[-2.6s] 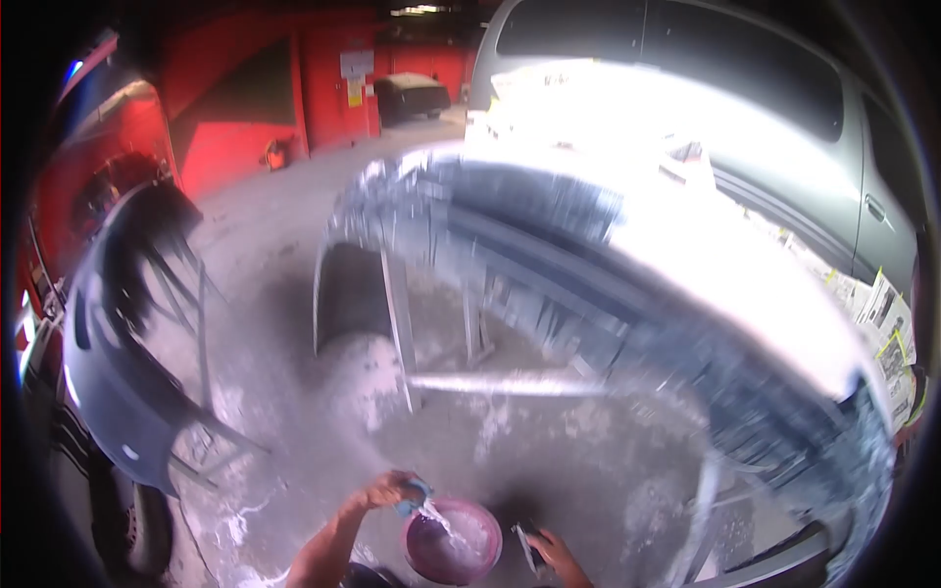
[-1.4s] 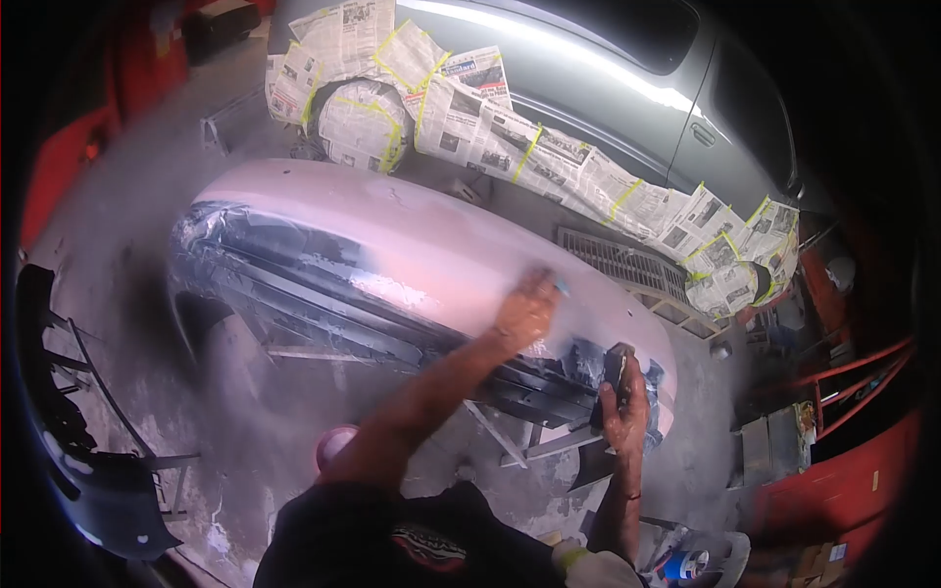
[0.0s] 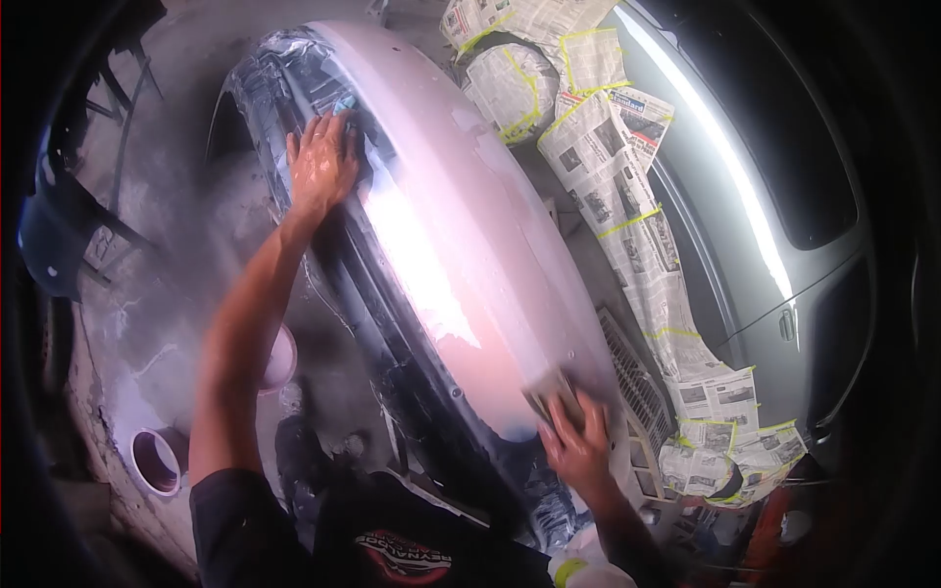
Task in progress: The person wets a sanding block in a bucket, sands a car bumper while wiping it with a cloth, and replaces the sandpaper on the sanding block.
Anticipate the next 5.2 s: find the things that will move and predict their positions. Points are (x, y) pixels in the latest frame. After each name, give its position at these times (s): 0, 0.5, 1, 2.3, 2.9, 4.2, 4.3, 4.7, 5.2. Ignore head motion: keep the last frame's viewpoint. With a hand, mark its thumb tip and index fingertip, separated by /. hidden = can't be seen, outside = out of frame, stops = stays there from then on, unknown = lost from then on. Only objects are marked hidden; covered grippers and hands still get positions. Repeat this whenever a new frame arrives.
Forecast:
sanding block with sandpaper: (553, 398) (511, 317) (456, 231) (542, 387) (527, 354) (575, 447) (574, 443) (459, 222) (393, 124)
left hand: (351, 137)/(346, 111) (346, 140)/(342, 113) (344, 156)/(339, 118) (338, 151)/(332, 113) stops
right hand: (542, 422)/(549, 396) (501, 352)/(509, 317) (465, 288)/(468, 247) (528, 406)/(536, 377) (515, 375)/(523, 343) (556, 445)/(565, 422) (557, 446)/(565, 423) (457, 266)/(459, 224) (400, 160)/(409, 131)

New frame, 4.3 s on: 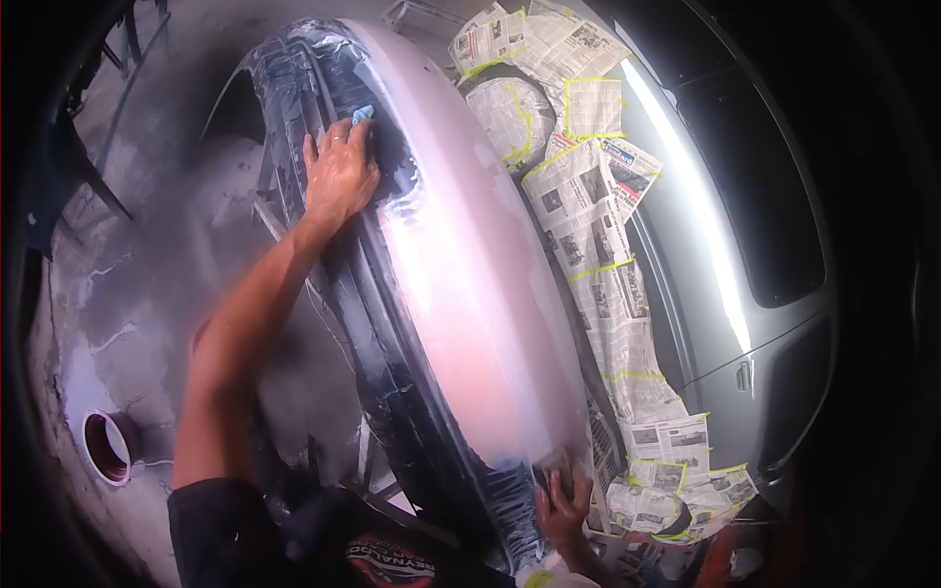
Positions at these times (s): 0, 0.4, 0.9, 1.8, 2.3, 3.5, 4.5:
small blue cloth: (362, 115) (360, 115) (361, 114) (360, 115) (359, 116) (343, 105) (342, 105)
sanding block with sandpaper: (556, 473) (479, 258) (427, 149) (543, 422) (441, 179) (481, 269) (484, 288)
left hand: (365, 160)/(363, 120) (361, 164)/(362, 117) (363, 157)/(361, 116) (362, 149)/(366, 117) (363, 159)/(361, 116) (353, 135)/(346, 105) (351, 134)/(343, 106)
right hand: (538, 476)/(548, 455) (470, 300)/(479, 261) (428, 186)/(440, 159) (522, 446)/(535, 423) (439, 223)/(447, 190) (466, 299)/(475, 264) (474, 326)/(481, 290)

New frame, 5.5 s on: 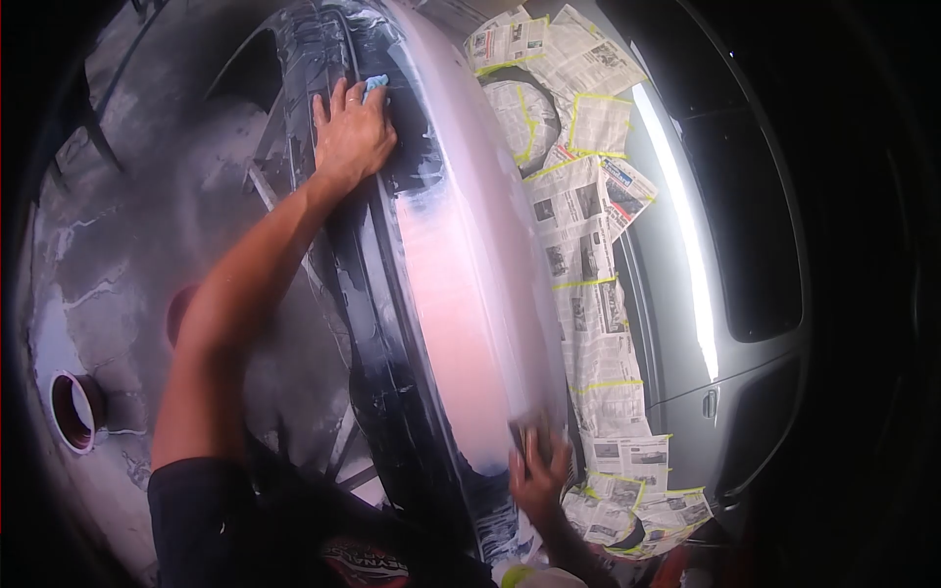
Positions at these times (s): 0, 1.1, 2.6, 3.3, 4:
sanding block with sandpaper: (532, 438) (494, 302) (531, 466) (529, 471) (518, 377)
right hand: (509, 445)/(526, 420) (480, 338)/(491, 304) (506, 474)/(522, 451) (506, 481)/(522, 460) (499, 403)/(517, 375)

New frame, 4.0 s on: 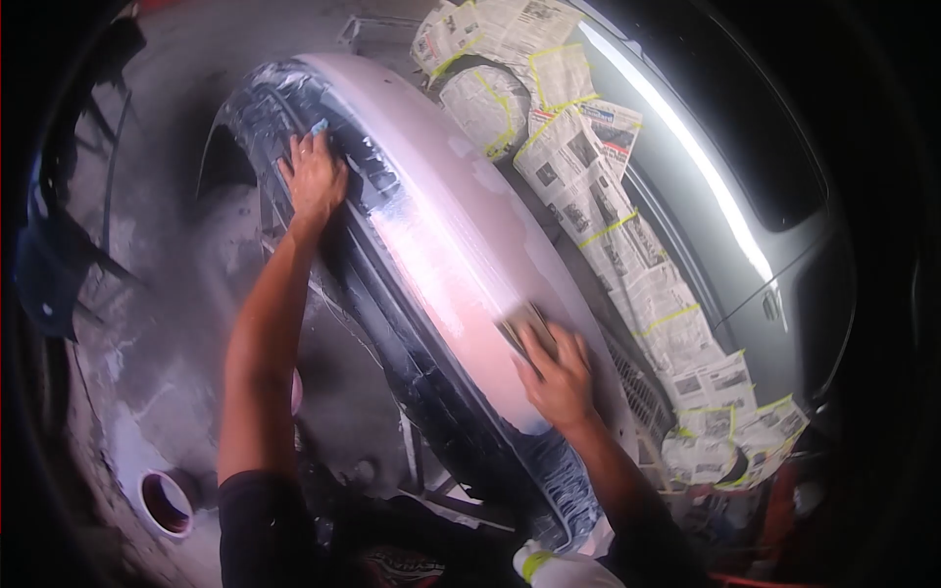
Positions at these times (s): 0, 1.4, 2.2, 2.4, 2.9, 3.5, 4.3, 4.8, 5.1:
small blue cloth: (318, 128) hidden (545, 395) (527, 372) (449, 276) (447, 294) stops
sanding block with sandpaper: (526, 331) (644, 523) (618, 530) (616, 528) (611, 516) (588, 483) (596, 496) (597, 481) (567, 401)
left hand: (335, 165)/(320, 131) (607, 518)/(629, 500) (532, 420)/(549, 394) (529, 393)/(527, 360) (461, 300)/(440, 266) (457, 309)/(434, 279) stops
right hand: (518, 360)/(523, 328) (632, 529)/(648, 519) (604, 540)/(623, 529) (603, 539)/(618, 527) (600, 530)/(609, 518) (582, 494)/(585, 482) (586, 502)/(588, 491) (586, 492)/(593, 477) (561, 426)/(564, 406)

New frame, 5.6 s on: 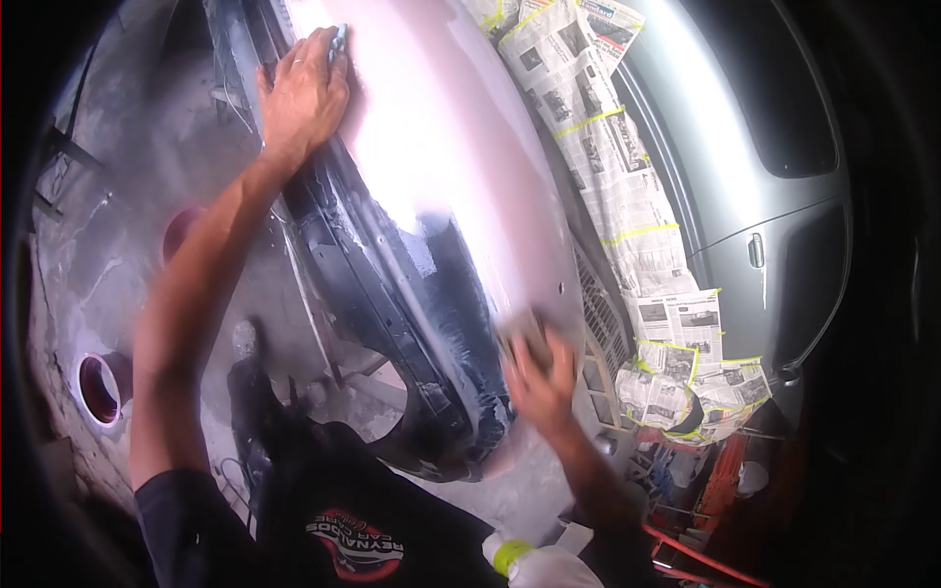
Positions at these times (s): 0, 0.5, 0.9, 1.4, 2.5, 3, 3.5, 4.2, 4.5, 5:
small blue cloth: (338, 41) (341, 46) (337, 44) (337, 48) (329, 55) (323, 52) (321, 51) outside outside outside
sanding block with sandpaper: (525, 340) (522, 378) (423, 135) (428, 89) (539, 386) (403, 51) outside (530, 340) (509, 298) outside
left hand: (336, 60)/(326, 30) (341, 64)/(332, 31) (336, 58)/(329, 25) (336, 68)/(332, 30) (332, 77)/(323, 32) (323, 78)/(314, 36) (321, 76)/(312, 40) outside (437, 36)/(408, 31) outside
right hand: (504, 350)/(511, 324) (509, 381)/(511, 360) (425, 190)/(421, 152) (422, 126)/(429, 89) (512, 387)/(525, 365) (396, 94)/(401, 54) (355, 3)/outside (508, 367)/(528, 341) (490, 334)/(505, 304) outside

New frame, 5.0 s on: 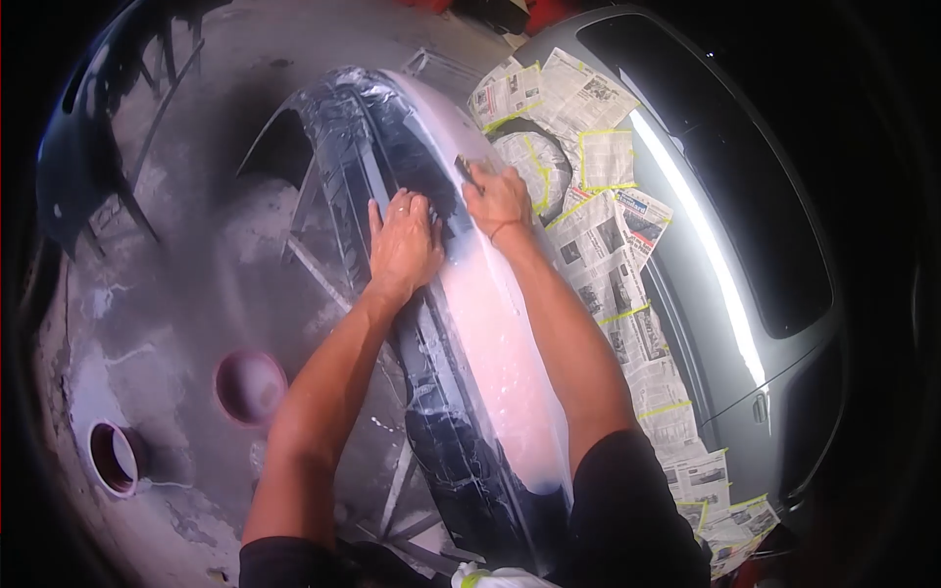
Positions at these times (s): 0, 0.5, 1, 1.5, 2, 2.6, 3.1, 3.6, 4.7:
small blue cloth: (432, 216) (431, 207) (428, 207) (420, 194) (411, 215) (410, 210) (403, 200) (388, 144) (385, 143)
sanding block with sandpaper: (472, 173) (577, 485) (563, 417) (453, 159) (573, 448) (578, 485) (413, 112) (462, 203) (404, 91)
left hand: (432, 223)/(421, 206) (428, 220)/(421, 200) (426, 217)/(419, 198) (418, 220)/(414, 192) (414, 233)/(407, 194) (410, 231)/(406, 194) (402, 221)/(400, 190) (386, 157)/(382, 133) (384, 159)/(380, 135)
right hand: (470, 208)/(474, 185) (560, 491)/(570, 469) (547, 442)/(557, 414) (456, 200)/(460, 175) (554, 456)/(564, 430) (559, 483)/(571, 459) (410, 129)/(410, 110) (452, 216)/(445, 182) (406, 116)/(408, 96)

